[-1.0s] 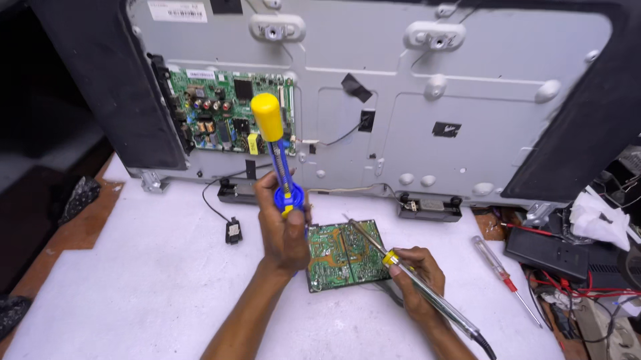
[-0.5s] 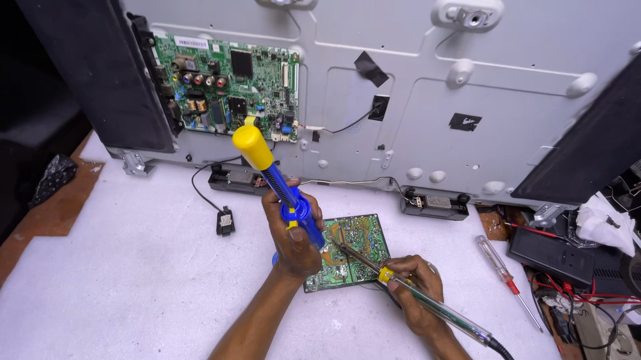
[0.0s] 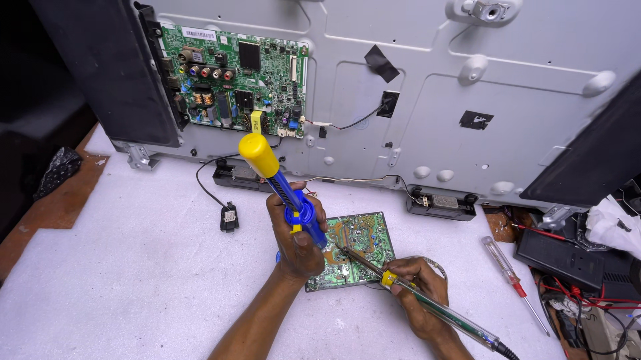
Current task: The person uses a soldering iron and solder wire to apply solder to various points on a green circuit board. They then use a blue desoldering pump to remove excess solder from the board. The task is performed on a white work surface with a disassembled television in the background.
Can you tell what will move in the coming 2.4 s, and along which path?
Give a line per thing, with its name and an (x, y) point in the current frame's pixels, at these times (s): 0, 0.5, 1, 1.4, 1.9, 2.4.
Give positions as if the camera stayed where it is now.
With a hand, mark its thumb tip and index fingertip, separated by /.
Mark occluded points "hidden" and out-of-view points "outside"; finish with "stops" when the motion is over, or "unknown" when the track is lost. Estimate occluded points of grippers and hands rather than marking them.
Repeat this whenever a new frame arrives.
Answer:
soldering iron with yellow collar: (423, 298) (416, 301) (407, 307) (411, 306) (419, 302) (418, 303)
right hand: (396, 285)/(393, 273) (392, 289)/(387, 278) (384, 297)/(384, 287) (383, 293)/(385, 284) (388, 285)/(388, 279) (390, 287)/(389, 279)

